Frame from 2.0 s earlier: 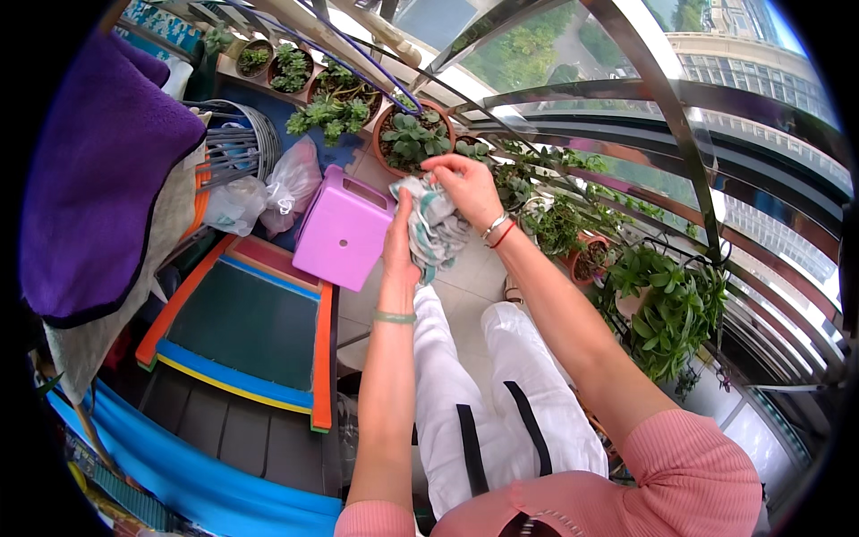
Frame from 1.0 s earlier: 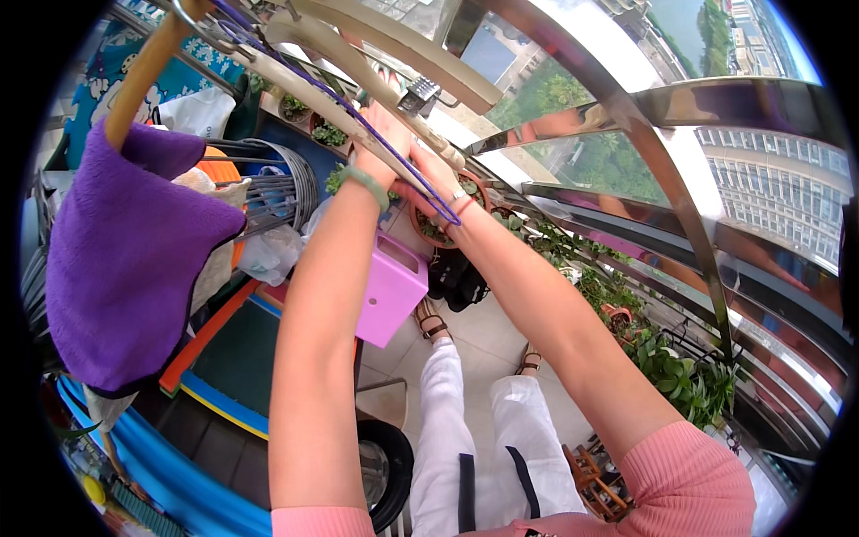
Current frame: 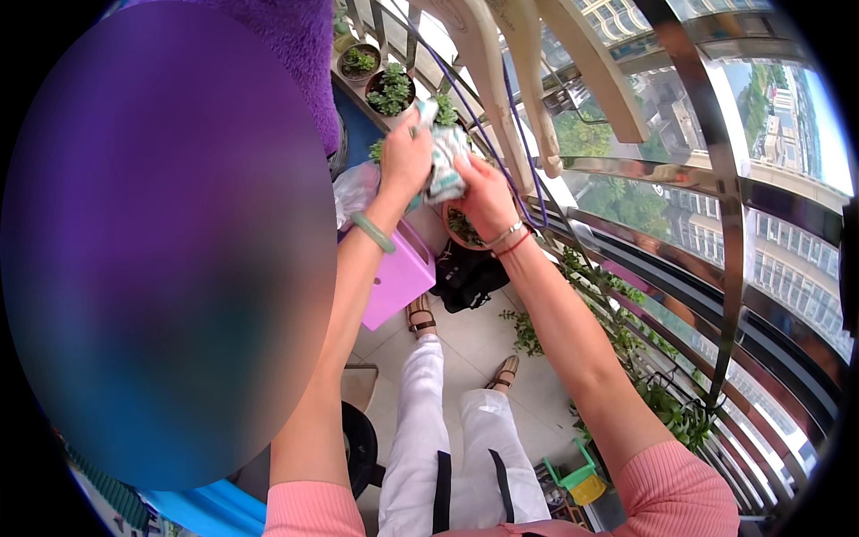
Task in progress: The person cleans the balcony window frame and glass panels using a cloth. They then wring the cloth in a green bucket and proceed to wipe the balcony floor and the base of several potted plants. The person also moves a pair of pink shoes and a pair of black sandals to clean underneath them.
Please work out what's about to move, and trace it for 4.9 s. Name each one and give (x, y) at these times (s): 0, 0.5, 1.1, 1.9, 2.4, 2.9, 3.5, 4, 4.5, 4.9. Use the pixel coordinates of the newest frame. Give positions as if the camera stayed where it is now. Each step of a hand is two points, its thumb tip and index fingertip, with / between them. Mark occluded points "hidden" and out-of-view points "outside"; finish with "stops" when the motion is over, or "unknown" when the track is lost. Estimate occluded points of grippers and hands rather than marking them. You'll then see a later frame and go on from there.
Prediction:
white and teal striped cloth: (443, 158) (435, 106) (407, 125) (378, 58) (482, 201) (505, 204) (502, 233) (473, 157) (547, 227) (550, 227)
left hand: (424, 129)/(423, 109) (435, 60)/(440, 38) (383, 100)/(395, 84) (382, 20)/(378, 20) (476, 154)/(488, 133) (519, 153)/(520, 116) (509, 183)/(511, 154) (474, 114)/(480, 87) (552, 193)/(557, 153) (563, 177)/(555, 154)
right hand: (458, 157)/(445, 150) (443, 101)/(427, 100) (425, 133)/(413, 122) (509, 112)/(504, 104) (525, 158)/(530, 139) (528, 173)/(514, 162) (515, 202)/(503, 194) (480, 145)/(472, 140) (557, 236)/(559, 218) (568, 228)/(577, 212)

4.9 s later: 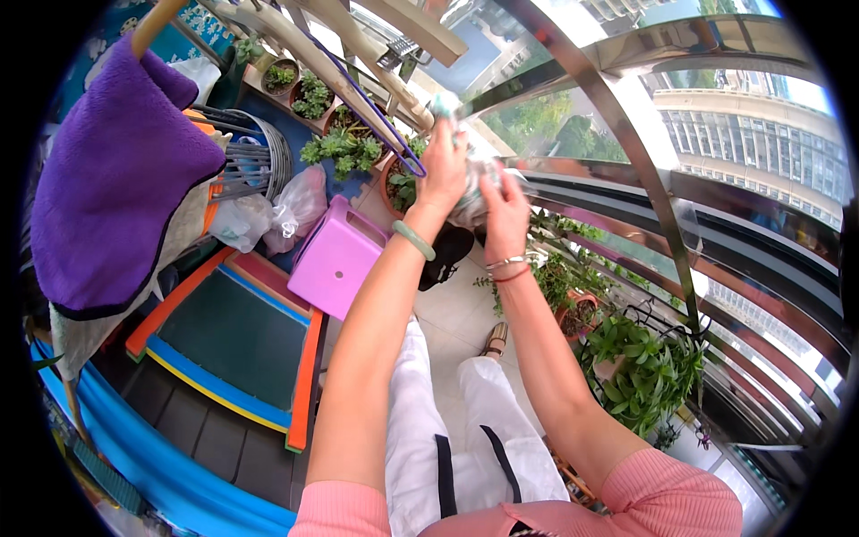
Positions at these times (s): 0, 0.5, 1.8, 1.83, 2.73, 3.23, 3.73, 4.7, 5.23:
white and teal striped cloth: (470, 181) (565, 190) (502, 239) (500, 247) (524, 416) (544, 465) (573, 495) (585, 319) (579, 320)
left hand: (468, 130)/(457, 111) (563, 219)/(577, 184) (507, 219)/(519, 198) (502, 224)/(514, 202) (515, 398)/(513, 387) (540, 452)/(539, 440) (586, 478)/(581, 471) (595, 293)/(591, 276) (590, 293)/(599, 272)
right hand: (488, 178)/(497, 162) (570, 252)/(575, 225) (511, 259)/(510, 247) (510, 264)/(509, 252) (536, 410)/(531, 400) (560, 463)/(554, 453) (588, 493)/(585, 484) (599, 323)/(589, 315) (592, 320)/(582, 314)

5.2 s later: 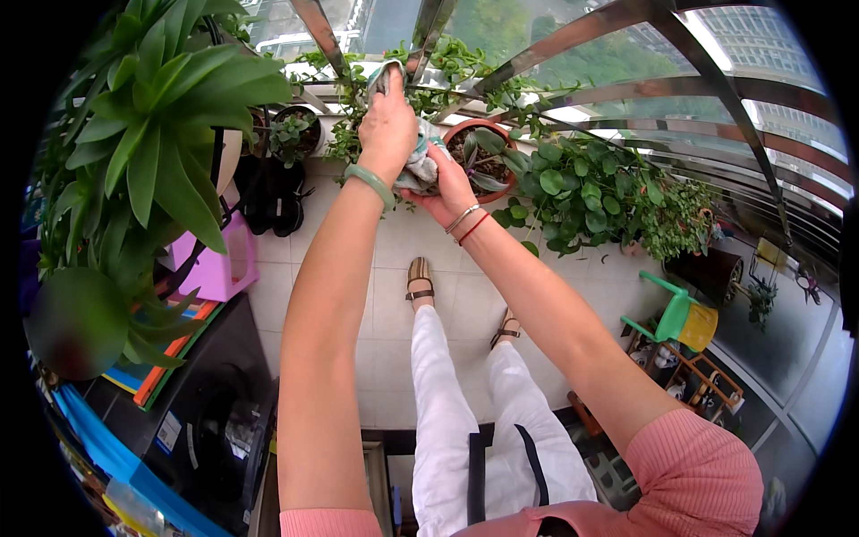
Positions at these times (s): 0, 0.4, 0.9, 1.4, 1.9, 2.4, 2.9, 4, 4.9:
white and teal striped cloth: (416, 154) (413, 188) (441, 161) (427, 197) (454, 175) (458, 230) (510, 184) (535, 171) (606, 223)
left hand: (403, 106)/(393, 71) (403, 143)/(404, 107) (433, 109)/(444, 76) (419, 148)/(429, 113) (458, 119)/(461, 84) (462, 173)/(468, 136) (519, 132)/(508, 102) (554, 123)/(566, 107) (614, 167)/(597, 135)
right hand: (429, 140)/(415, 142) (424, 175)/(411, 173) (453, 145)/(435, 143) (437, 186)/(422, 183) (469, 161)/(450, 158) (475, 215)/(456, 211) (536, 171)/(516, 171) (560, 165)/(543, 155) (642, 224)/(631, 227)

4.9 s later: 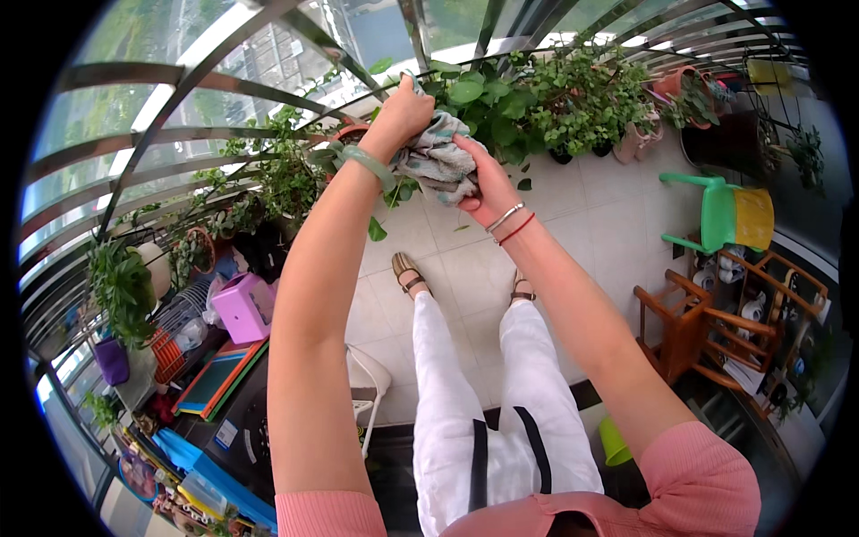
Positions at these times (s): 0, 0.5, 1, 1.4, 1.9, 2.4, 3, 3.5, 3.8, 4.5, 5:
white and teal striped cloth: (438, 158) (422, 149) (411, 159) (442, 133) (445, 132) (500, 142) (474, 122) (478, 120) (466, 148) (680, 171) (668, 101)
left hand: (422, 98)/(403, 81) (403, 102)/(387, 98) (408, 112)/(401, 82) (442, 81)/(427, 58) (451, 82)/(452, 59) (505, 85)/(486, 58) (481, 77)/(479, 44) (488, 72)/(497, 42) (479, 95)/(472, 76) (667, 111)/(664, 124) (640, 56)/(624, 46)
right hand: (455, 136)/(443, 149) (435, 121)/(429, 133) (428, 136)/(419, 146) (469, 109)/(457, 117) (469, 111)/(458, 120) (535, 120)/(510, 120) (499, 103)/(489, 106) (502, 100)/(489, 102) (496, 125)/(481, 131) (702, 172)/(685, 165) (702, 96)/(688, 95)

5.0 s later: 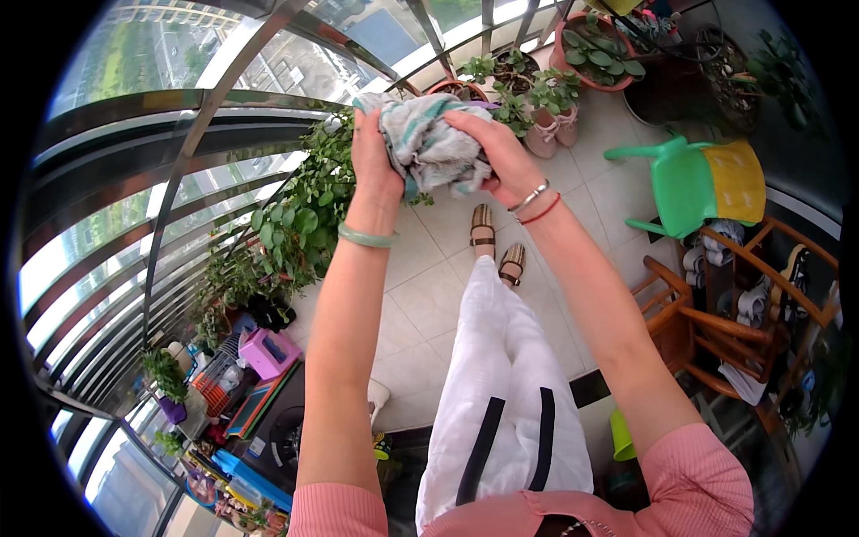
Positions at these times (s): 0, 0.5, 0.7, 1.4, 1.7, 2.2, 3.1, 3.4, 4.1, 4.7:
white and teal striped cloth: (429, 142) (411, 139) (414, 152) (492, 209) (575, 265) (604, 243) (594, 103) (566, 122) (545, 119) (496, 102)
pair of pink shoes: (552, 129) (552, 129) (552, 129) (552, 129) (552, 129) (552, 129) (565, 134) (558, 196) stops
black and blue sandal: (509, 142) (509, 142) (509, 142) (509, 142) (509, 142) (509, 142) (509, 142) (509, 142) (514, 136) (514, 177)
left hand: (378, 108)/(378, 94) (391, 105)/(379, 88) (399, 116)/(377, 92) (448, 168)/(445, 149) (540, 228)/(544, 220) (577, 215)/(565, 209) (560, 156)/(563, 149) (559, 207)/(559, 202) (513, 147)/(509, 130) (514, 199)/(520, 192)
right hand: (455, 114)/(444, 122) (423, 121)/(419, 130) (424, 131)/(421, 140) (509, 194)/(489, 192) (588, 247)/(572, 248) (613, 237)/(603, 227) (576, 106)/(588, 91) (554, 149)/(552, 134) (545, 113)/(545, 102) (489, 110)/(484, 96)

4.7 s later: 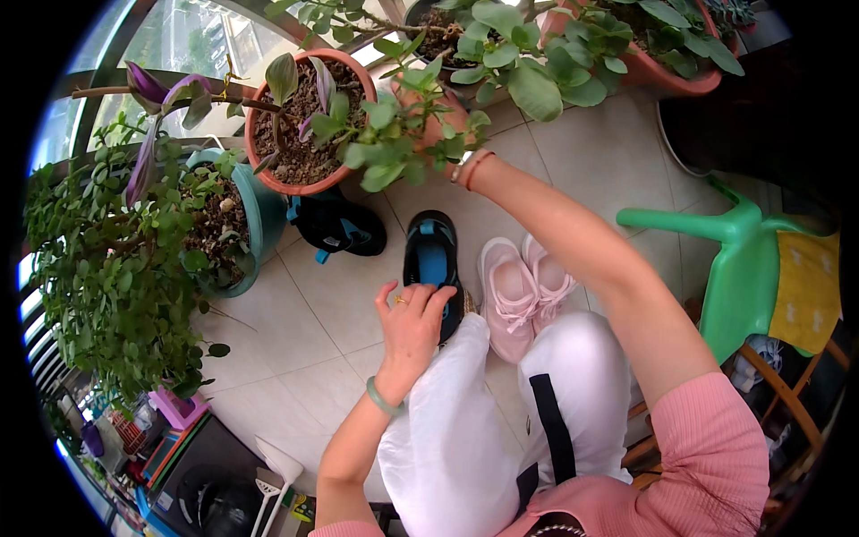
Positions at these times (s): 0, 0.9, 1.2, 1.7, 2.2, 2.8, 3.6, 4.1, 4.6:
white and teal striped cloth: (405, 99) (502, 197) (502, 197) (502, 197) (502, 197) (502, 197) (502, 197) (502, 197) (500, 180)
black and blue sandal: (432, 268) (430, 288) (430, 299) stops
left hand: (438, 301)/(448, 291) (432, 296)/(437, 284) (422, 201)/(430, 187) (398, 120)/(411, 95) (395, 105)/(418, 88) (452, 168)/(456, 157) (375, 225)/(376, 214) (305, 172)/(296, 154) (300, 180)/(271, 156)
right hand: (402, 120)/(394, 92) (443, 83)/(443, 93) (435, 88)/(434, 94) (432, 88)/(431, 94) (443, 93)/(440, 97) (464, 108)/(456, 102) (396, 229)/(395, 218) (484, 187)/(477, 175) (500, 207)/(493, 178)

